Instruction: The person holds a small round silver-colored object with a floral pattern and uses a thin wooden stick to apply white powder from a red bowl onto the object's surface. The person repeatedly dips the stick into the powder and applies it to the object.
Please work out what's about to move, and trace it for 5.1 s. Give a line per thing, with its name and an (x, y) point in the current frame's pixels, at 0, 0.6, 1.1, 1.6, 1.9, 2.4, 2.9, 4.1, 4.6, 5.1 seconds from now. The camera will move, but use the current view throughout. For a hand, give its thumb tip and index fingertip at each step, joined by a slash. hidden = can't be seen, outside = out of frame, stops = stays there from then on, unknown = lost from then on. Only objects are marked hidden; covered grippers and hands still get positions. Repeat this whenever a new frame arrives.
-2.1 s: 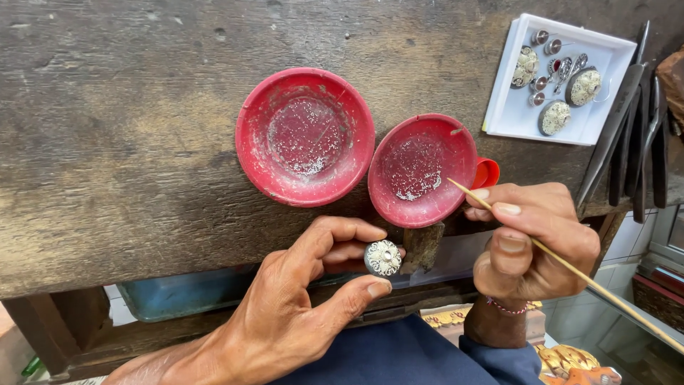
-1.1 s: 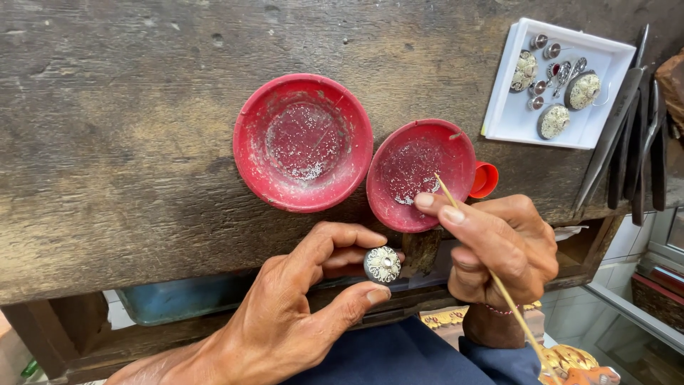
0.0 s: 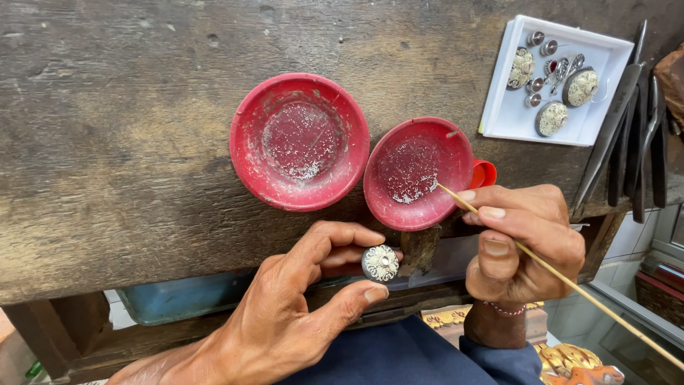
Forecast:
thin wooden stick: (560, 276) (554, 258) (503, 264) (549, 272) (567, 270) (558, 260) (554, 259) (558, 248) stops
right hand: (498, 233)/(494, 216) (494, 225)/(487, 211) (476, 215)/(463, 196) (534, 268)/(514, 210) (513, 227)/(513, 208) (498, 226)/(493, 215) (485, 218)/(479, 210) (493, 211)/(489, 204) stops

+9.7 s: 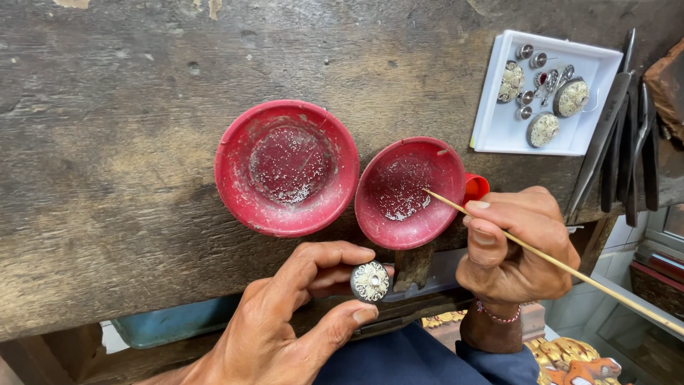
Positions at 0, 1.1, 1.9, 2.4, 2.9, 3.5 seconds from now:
thin wooden stick: (555, 261) (553, 261) (552, 259) (549, 274) (511, 284) (500, 292)
smaller red bowl: (410, 192) (410, 192) (410, 192) (410, 192) (397, 182) (398, 187)
right hand: (485, 224)/(484, 212) (492, 224)/(489, 212) (491, 222)/(486, 213) (485, 234)/(480, 221) (494, 244)/(481, 225) (476, 270)/(467, 235)

